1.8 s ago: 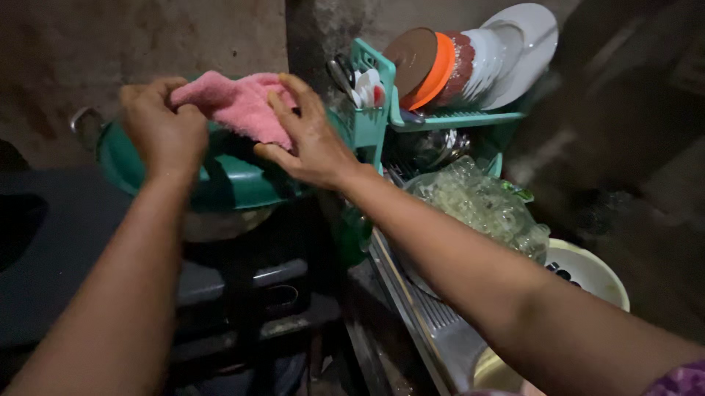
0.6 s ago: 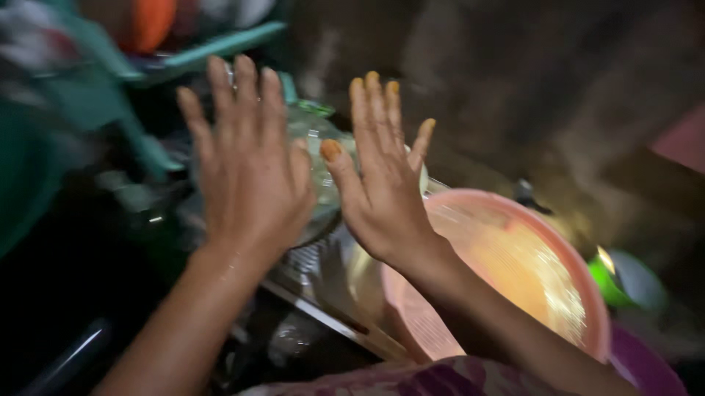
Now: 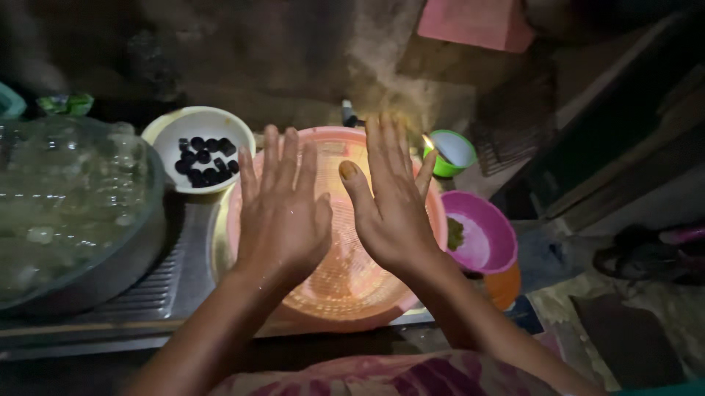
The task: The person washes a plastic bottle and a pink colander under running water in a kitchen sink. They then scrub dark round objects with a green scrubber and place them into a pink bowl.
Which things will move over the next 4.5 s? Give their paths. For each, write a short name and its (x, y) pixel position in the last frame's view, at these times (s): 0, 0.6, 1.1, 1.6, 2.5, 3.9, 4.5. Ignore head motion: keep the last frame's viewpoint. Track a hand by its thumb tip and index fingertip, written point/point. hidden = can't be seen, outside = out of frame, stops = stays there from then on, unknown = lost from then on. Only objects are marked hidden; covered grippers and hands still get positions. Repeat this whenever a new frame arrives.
pink plastic colander: (336, 229) (336, 229) (356, 219) (348, 223) (381, 213) outside outside
left hand: (323, 201)/(304, 140) (351, 217)/(340, 224) (279, 231)/(247, 227) (269, 251)/(262, 242) (295, 208)/(293, 192) (650, 342)/(647, 327) (626, 347)/(619, 338)
right hand: (347, 170)/(375, 116) (441, 238)/(453, 212) (446, 267)/(451, 268) (434, 272)/(443, 266) (476, 225)/(536, 182) outside outside

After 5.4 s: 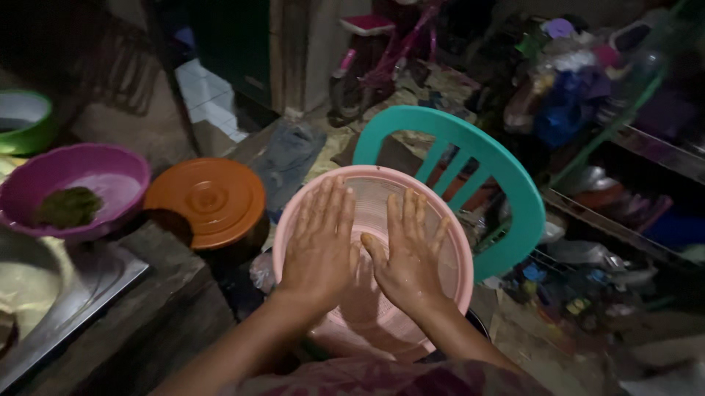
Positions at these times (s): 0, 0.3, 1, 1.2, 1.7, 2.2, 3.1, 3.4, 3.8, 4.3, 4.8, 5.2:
left hand: (355, 243)/(346, 187) (276, 260)/(243, 204) outside outside outside outside outside outside outside outside outside outside
right hand: (366, 238)/(395, 196) (298, 248)/(319, 194) outside outside outside outside outside outside outside outside outside outside

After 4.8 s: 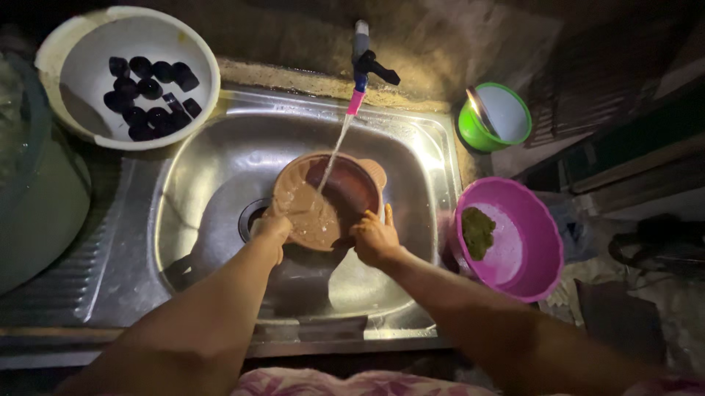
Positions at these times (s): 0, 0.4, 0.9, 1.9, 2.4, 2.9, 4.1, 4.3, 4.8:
black tap handle: (380, 69) (380, 69) (380, 69) (368, 85) (371, 91) (379, 92) (375, 95) (377, 100) (380, 91)
clear plastic bottle: hidden hidden hidden hidden hidden outside (93, 146) (190, 196) (290, 199)
left hand: (287, 215)/(272, 218) (285, 215)/(279, 221) (248, 247)/(241, 249) (239, 231)/(242, 237) (204, 210)/(201, 198) outside (47, 128)/outside (162, 186)/(171, 162) (281, 185)/(280, 167)
right hand: (353, 248)/(350, 244) (381, 166)/(389, 159) (332, 243)/(332, 240) (385, 92)/(387, 91) (389, 98)/(392, 91) (204, 171)/(193, 181) (395, 106)/(400, 107) (402, 110)/(399, 110) (401, 104)/(401, 104)

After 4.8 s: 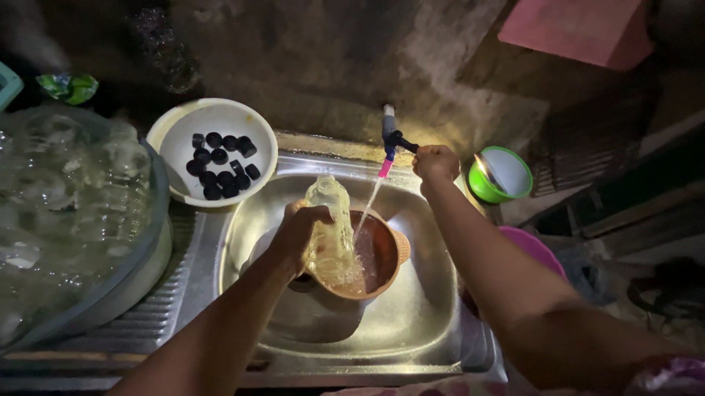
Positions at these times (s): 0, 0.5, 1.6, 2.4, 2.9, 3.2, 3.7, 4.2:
clear plastic bottle: (331, 229) (350, 229) (367, 214) (368, 218) (373, 222) (370, 224) (368, 231) (355, 209)
left hand: (329, 216)/(325, 202) (356, 217)/(340, 203) (382, 194)/(372, 185) (374, 202)/(369, 194) (368, 188)/(370, 196) (370, 191)/(372, 199) (363, 193)/(366, 204) (348, 186)/(358, 198)
right hand: (421, 151)/(421, 151) (396, 179)/(396, 179) (384, 175)/(376, 178) (378, 193)/(379, 181) (368, 198)/(374, 208) (375, 217)/(372, 212) (378, 227)/(378, 204) (379, 200)/(384, 201)

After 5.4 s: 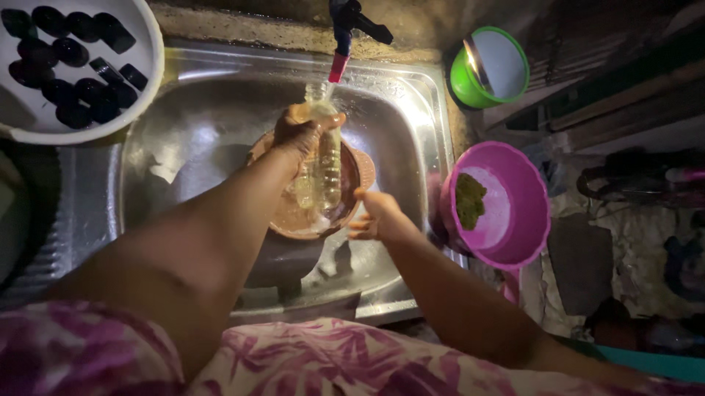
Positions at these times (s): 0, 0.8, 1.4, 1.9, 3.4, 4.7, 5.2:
clear plastic bottle: (319, 152) (310, 150) (304, 139) (304, 115) (321, 162) (317, 136) (325, 160)
left hand: (343, 119)/(321, 110) (344, 142)/(300, 84) (327, 144)/(323, 124) (284, 86)/(271, 124) (352, 119)/(337, 113) (274, 95)/(297, 106) (338, 110)/(331, 102)
right hand: (358, 193)/(359, 203) (323, 96)/(323, 83) (314, 68)/(310, 61) (314, 84)/(309, 102) (319, 179)/(330, 147) (339, 133)/(358, 121) (322, 194)/(336, 164)

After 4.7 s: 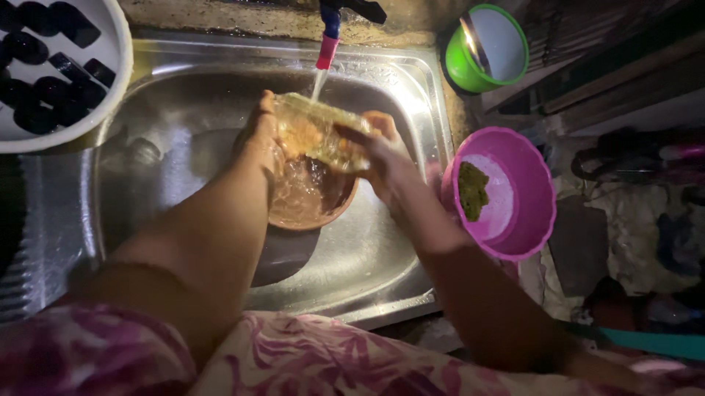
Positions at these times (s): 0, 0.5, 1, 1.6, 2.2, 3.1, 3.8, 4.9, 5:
black tap handle: (363, 8) (363, 8) (363, 8) (363, 8) (363, 8) (363, 8) (363, 8) outside outside
clear plastic bottle: (314, 132) (323, 157) (306, 141) (283, 107) (325, 139) (325, 134) (324, 133) (318, 142) (316, 149)
left hand: (268, 90)/(292, 101) (335, 105)/(327, 96) (281, 87)/(286, 101) (254, 76)/(256, 97) (338, 137)/(307, 102) (333, 132)/(308, 96) (339, 133)/(307, 96) (336, 147)/(308, 106) (336, 151)/(306, 105)
right hand: (337, 129)/(356, 116) (320, 192)/(333, 161) (335, 147)/(337, 141) (326, 87)/(320, 98) (351, 129)/(348, 118) (345, 123)/(344, 111) (364, 101)/(360, 93) (393, 4)/(382, 16) (377, 27)/(375, 27)

